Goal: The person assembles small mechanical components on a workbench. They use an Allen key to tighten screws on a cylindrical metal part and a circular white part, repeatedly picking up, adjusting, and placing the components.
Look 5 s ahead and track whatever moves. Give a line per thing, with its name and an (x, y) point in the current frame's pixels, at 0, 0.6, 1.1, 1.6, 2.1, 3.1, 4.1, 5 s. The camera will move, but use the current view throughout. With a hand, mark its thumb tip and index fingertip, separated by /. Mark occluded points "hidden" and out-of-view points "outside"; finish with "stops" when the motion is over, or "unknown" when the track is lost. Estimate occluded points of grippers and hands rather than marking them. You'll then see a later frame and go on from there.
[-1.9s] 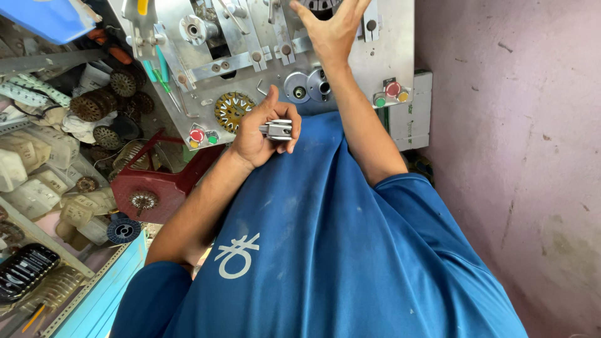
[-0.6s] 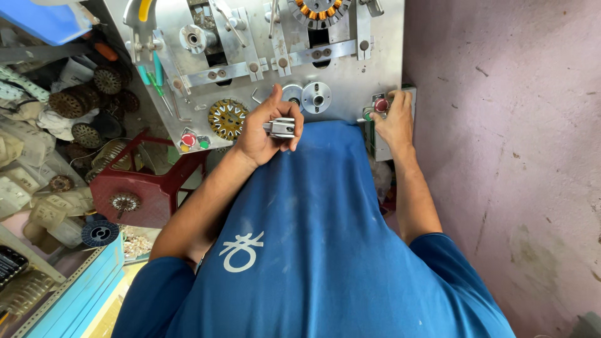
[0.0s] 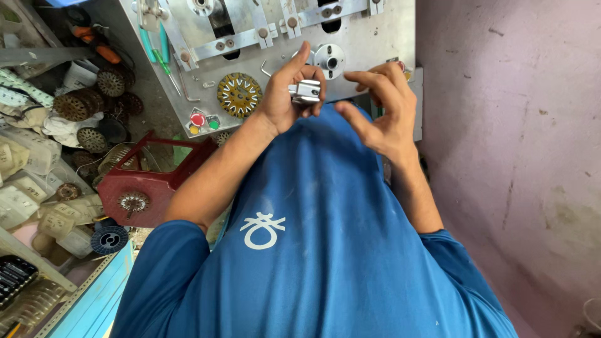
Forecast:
slotted cylindrical metal part: (306, 91) (289, 106) (274, 109) (271, 116) (266, 119) (276, 102) (114, 116) (180, 133)
small flat metal plate: hidden hidden hidden (286, 115) (307, 116) (297, 96) (133, 117) (222, 130)
left hand: (300, 42)/(322, 92) (283, 58)/(302, 103) (258, 51)/(299, 98) (235, 47)/(291, 107) (238, 64)/(293, 125) (298, 105)/(298, 95) (144, 128)/(137, 111) (228, 131)/(215, 123)
right hand: (341, 103)/(354, 75) (286, 123)/(287, 91) (274, 108)/(265, 98) (284, 102)/(283, 94) (312, 100)/(308, 96) (295, 78)/(298, 70) outside (235, 131)/(232, 113)

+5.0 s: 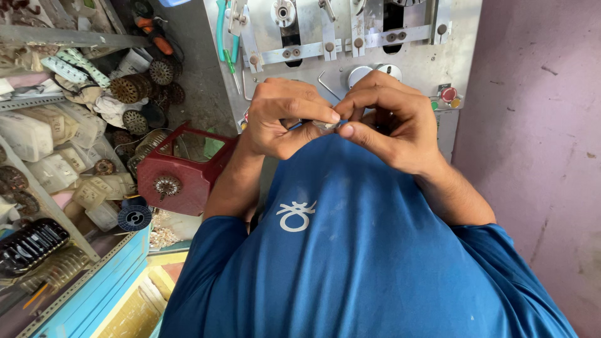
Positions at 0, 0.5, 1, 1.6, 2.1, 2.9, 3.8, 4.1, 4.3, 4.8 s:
slotted cylindrical metal part: (293, 122) (322, 114) (353, 118) (359, 112) (343, 115) (337, 110) (343, 113) stops
small flat metal plate: (331, 125) (352, 121) (361, 117) (360, 110) hidden hidden hidden hidden hidden hidden
dark Allen key: hidden hidden hidden hidden hidden (373, 121) (387, 112) (381, 113) (383, 111) (377, 114)
left hand: (334, 127)/(331, 117) (361, 138)/(361, 107) (349, 73)/(361, 75) (353, 75)/(363, 69) (344, 68)/(357, 83) (330, 62)/(341, 97) (341, 61)/(347, 104) stops
right hand: (340, 127)/(341, 110) (360, 123)/(360, 112) (368, 116)/(370, 106) (362, 112)/(366, 98) (346, 112)/(356, 101) (382, 124)/(376, 110) (373, 108)/(371, 107) (368, 111)/(367, 106) (368, 108)/(369, 105) (358, 112)/(362, 107)

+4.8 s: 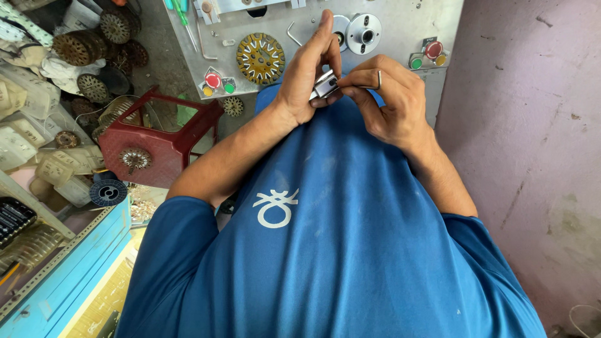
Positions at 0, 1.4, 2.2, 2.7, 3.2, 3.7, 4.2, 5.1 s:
slotted cylindrical metal part: (325, 85) (330, 94) (354, 79) (382, 55) (372, 58) (367, 64) (353, 75) (344, 58)
dark Allen key: (364, 86) (365, 105) (384, 111) (451, 51) (479, 67) (420, 71) (403, 70) (372, 65)
left hand: (320, 16)/(329, 71) (342, 31)/(344, 83) (364, 18)/(366, 73) outside/(391, 41) outside/(384, 44) (372, 12)/(379, 44) (369, 28)/(370, 46) (346, 13)/(340, 0)
right hand: (342, 84)/(346, 78) (343, 101)/(347, 95) (373, 99)/(376, 92) (423, 57)/(420, 47) (442, 59)/(445, 41) (395, 74)/(388, 66) (392, 71)/(370, 68) (376, 60)/(384, 31)

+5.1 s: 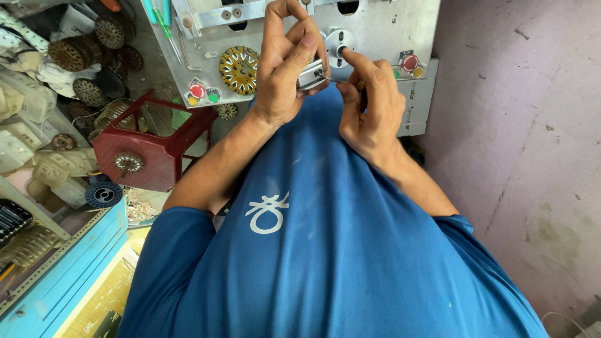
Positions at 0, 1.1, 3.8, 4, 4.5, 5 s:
slotted cylindrical metal part: (311, 75) (343, 74) hidden (327, 43) (307, 61) (293, 85)
dark Allen key: (338, 82) (360, 77) hidden (378, 44) stops
left hand: (309, 34)/(305, 21) (353, 39)/(349, 66) unknown
right hand: (342, 76)/(346, 51) (364, 85)/(361, 85) outside (376, 131)/(375, 123) (361, 187)/(373, 176) (364, 213)/(365, 206)

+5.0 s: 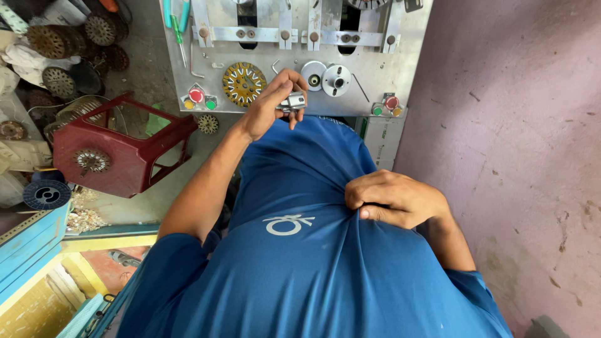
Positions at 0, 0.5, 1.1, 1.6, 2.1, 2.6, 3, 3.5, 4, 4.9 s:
slotted cylindrical metal part: (293, 101) (274, 107) (306, 112) (318, 100) (257, 94) (239, 100) (219, 105) (202, 119) (195, 116) (169, 101)
dark Allen key: (361, 87) (361, 87) (366, 70) (373, 79) (282, 86) (256, 101) (236, 108) (212, 122) (206, 116) (171, 107)
left hand: (291, 80)/(305, 88) (261, 71)/(277, 94) (305, 88)/(310, 102) (296, 68)/(320, 98) (231, 63)/(270, 89) (234, 69)/(249, 97) (218, 76)/(230, 100) (211, 92)/(213, 117) (194, 81)/(208, 106) (150, 71)/(173, 92)
right hand: (349, 216)/(349, 211) (350, 110)/(352, 107) (364, 73)/(371, 72) (368, 85)/(358, 71) (277, 87)/(269, 79) (256, 102)/(247, 96) (242, 109)/(235, 101) (218, 122)/(201, 115) (210, 115)/(201, 104) (179, 109)/(173, 101)

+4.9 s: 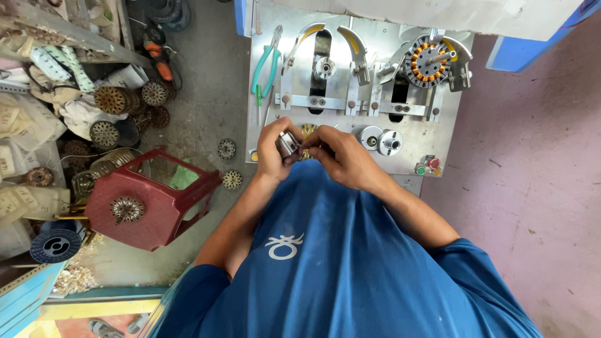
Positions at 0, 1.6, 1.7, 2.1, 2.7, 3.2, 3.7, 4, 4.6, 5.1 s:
slotted cylindrical metal part: (288, 145) (266, 133) (273, 133) (293, 141) (323, 135) (347, 142) (384, 142) (385, 137) (387, 140) (390, 135)
round flanged metal hub: (390, 143) (390, 143) (390, 143) (390, 143) (390, 143) (393, 136) (417, 144) (422, 141) (413, 142) (411, 141)
left hand: (279, 118)/(293, 137) (263, 111)/(272, 121) (267, 111)/(280, 118) (290, 126)/(298, 129) (328, 134)/(321, 130) (354, 140)/(344, 136) (387, 142)/(380, 135) (390, 142)/(385, 130) (391, 145)/(379, 120) (395, 144)/(388, 117)

